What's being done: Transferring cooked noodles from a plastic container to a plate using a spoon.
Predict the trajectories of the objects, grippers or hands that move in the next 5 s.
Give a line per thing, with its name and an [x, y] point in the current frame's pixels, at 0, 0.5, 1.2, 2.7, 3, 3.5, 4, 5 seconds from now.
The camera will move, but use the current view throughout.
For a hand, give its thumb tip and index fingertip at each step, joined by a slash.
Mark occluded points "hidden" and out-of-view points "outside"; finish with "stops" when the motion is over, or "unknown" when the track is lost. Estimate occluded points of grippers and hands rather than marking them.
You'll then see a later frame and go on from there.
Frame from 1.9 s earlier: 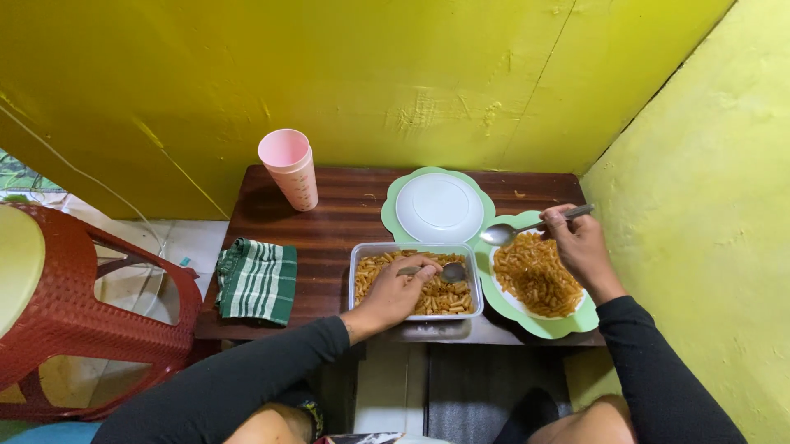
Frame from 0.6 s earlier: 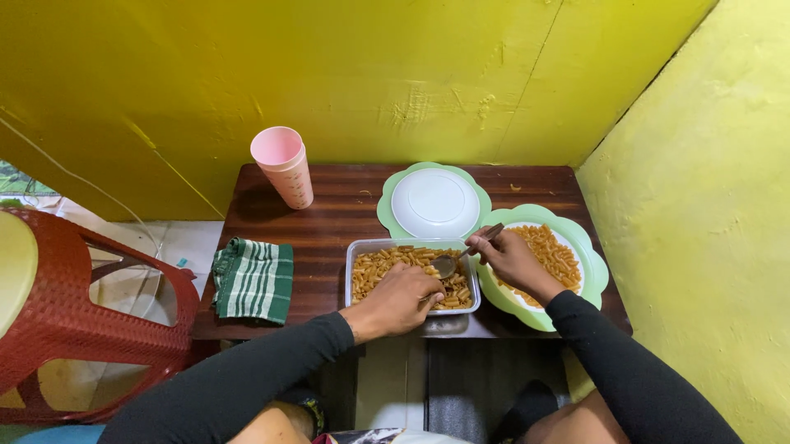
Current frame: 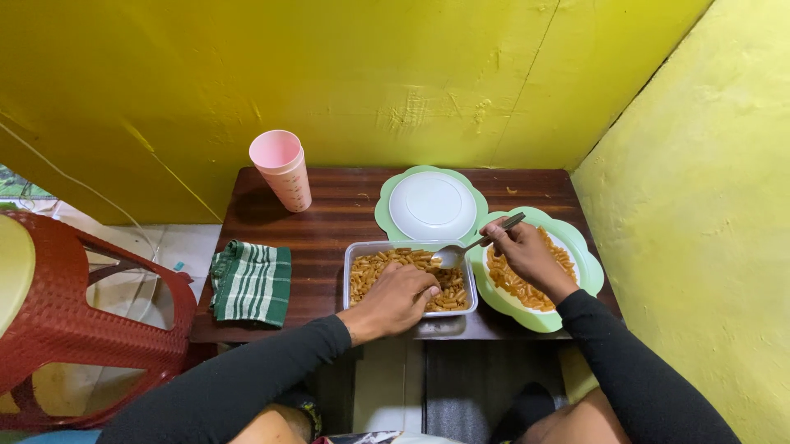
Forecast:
metal spoon: [472, 244] [491, 234] [505, 230] [545, 251] [533, 259] [532, 260] [539, 248] [530, 235]
metal spoon: [438, 285] [445, 276] [465, 263] [498, 296] [498, 295] [502, 296] [506, 293] [454, 256]
left hand: [437, 291]/[434, 294] [441, 285]/[439, 284] [469, 276]/[467, 275] [503, 296]/[500, 296] [502, 296]/[501, 296] [501, 297]/[503, 299] [502, 296]/[503, 298] [458, 258]/[464, 258]
right hand: [487, 225]/[481, 234] [511, 213]/[504, 220] [527, 210]/[518, 218] [563, 233]/[559, 236] [547, 242]/[542, 243] [542, 243]/[539, 246] [547, 238]/[540, 238] [544, 223]/[537, 226]

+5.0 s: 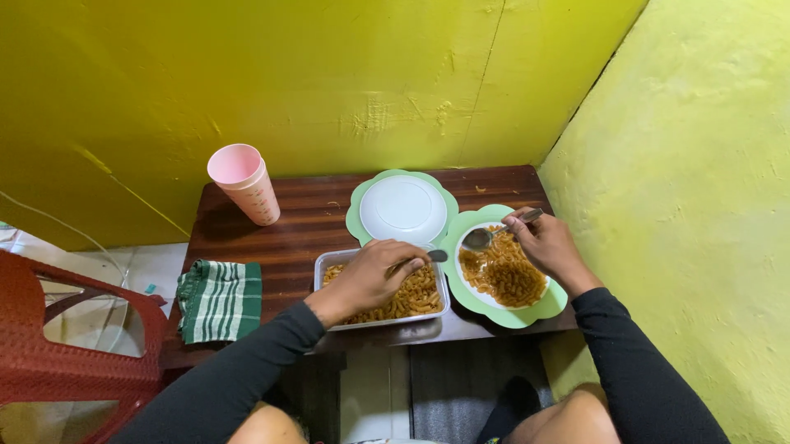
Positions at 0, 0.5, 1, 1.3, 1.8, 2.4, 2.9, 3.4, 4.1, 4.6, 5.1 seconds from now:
metal spoon: [497, 232] [455, 225] [436, 247] [435, 252] [429, 263] [437, 256] [445, 248] [472, 227] [429, 264] [426, 255] [493, 229]
metal spoon: [420, 259] [378, 273] [379, 272] [382, 272] [373, 272] [372, 273] [373, 266] [389, 237] [380, 249] [353, 255] [415, 244]
left hand: [423, 261]/[430, 260] [378, 274]/[384, 274] [381, 276]/[384, 276] [385, 274]/[385, 275] [374, 273]/[379, 271] [376, 276]/[380, 275] [375, 267]/[380, 267] [388, 242]/[397, 239] [384, 245]/[387, 245] [354, 250]/[362, 250] [406, 258]/[424, 251]
right hand: [509, 220]/[504, 222] [465, 211]/[460, 213] [443, 236]/[441, 238] [438, 242]/[437, 241] [436, 248]/[436, 251] [448, 235]/[445, 243] [460, 225]/[457, 233] [495, 208]/[488, 214] [438, 247]/[434, 250] [439, 238]/[436, 242] [513, 215]/[509, 216]

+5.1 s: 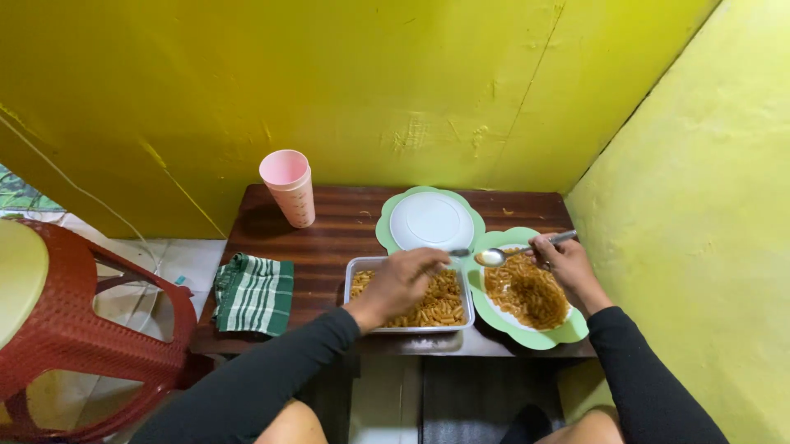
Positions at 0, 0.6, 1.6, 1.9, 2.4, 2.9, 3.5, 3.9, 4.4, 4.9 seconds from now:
metal spoon: [517, 250] [545, 276] [545, 269] [537, 253] [477, 239] [448, 264] [451, 271] [465, 260] [490, 246] [518, 248]
metal spoon: [446, 255] [502, 308] [498, 295] [468, 278] [395, 276] [393, 288] [398, 275] [395, 276] [407, 283] [415, 262]
left hand: [436, 268]/[454, 263] [495, 322]/[498, 320] [490, 309]/[491, 308] [461, 301]/[465, 295] [394, 286]/[399, 282] [394, 290]/[397, 287] [394, 278]/[398, 277] [398, 280]/[399, 278] [403, 292]/[406, 286] [408, 276]/[416, 271]
right hand: [538, 237]/[534, 239] [559, 258]/[559, 261] [561, 252]/[557, 255] [552, 240]/[547, 240] [487, 225]/[483, 225] [458, 253]/[453, 254] [461, 253]/[457, 260] [481, 238]/[477, 244] [513, 227]/[505, 234] [540, 232]/[531, 238]

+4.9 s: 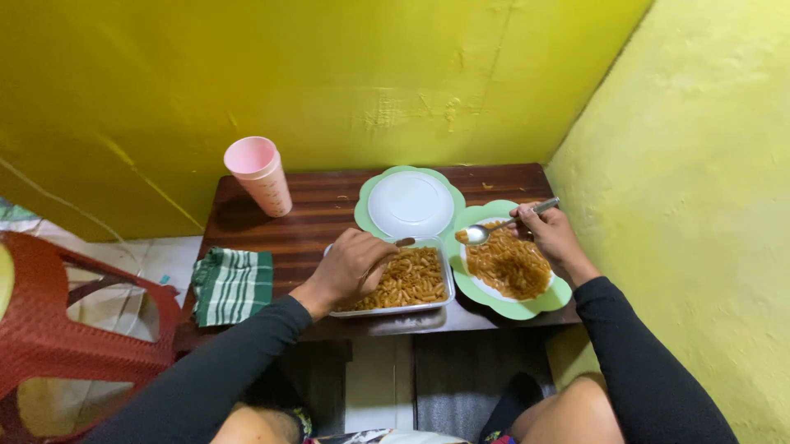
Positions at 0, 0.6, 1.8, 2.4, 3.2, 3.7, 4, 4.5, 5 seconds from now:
metal spoon: [500, 224] [530, 228] [521, 234] [536, 221] [519, 241] [531, 223] [526, 226] stops
metal spoon: [394, 245] [466, 272] [476, 277] [479, 271] stops
left hand: [388, 259]/[396, 254] [461, 290]/[463, 288] [477, 287]/[471, 286] [478, 281]/[476, 279] stops
right hand: [521, 206]/[513, 213] [548, 212]/[540, 218] [535, 217]/[535, 222] [546, 209]/[543, 211] [531, 222]/[530, 226] [540, 213]/[537, 213] stops

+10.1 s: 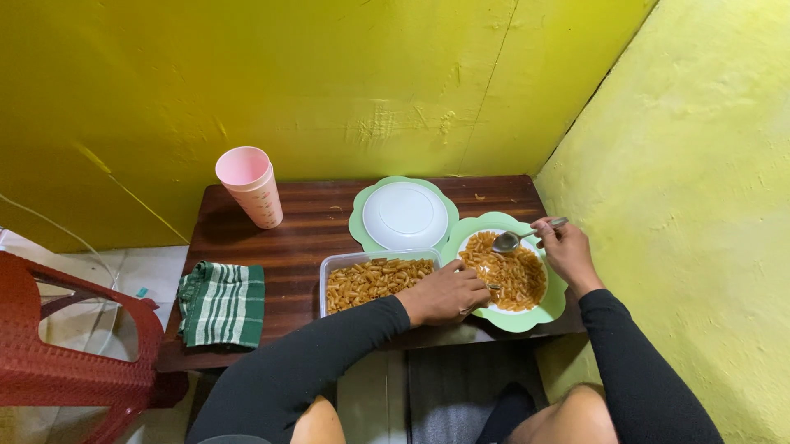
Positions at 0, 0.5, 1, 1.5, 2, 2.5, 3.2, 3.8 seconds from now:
metal spoon: [525, 236] [518, 241] [514, 251] [529, 239] [517, 239] [520, 241] [517, 245] [519, 239]

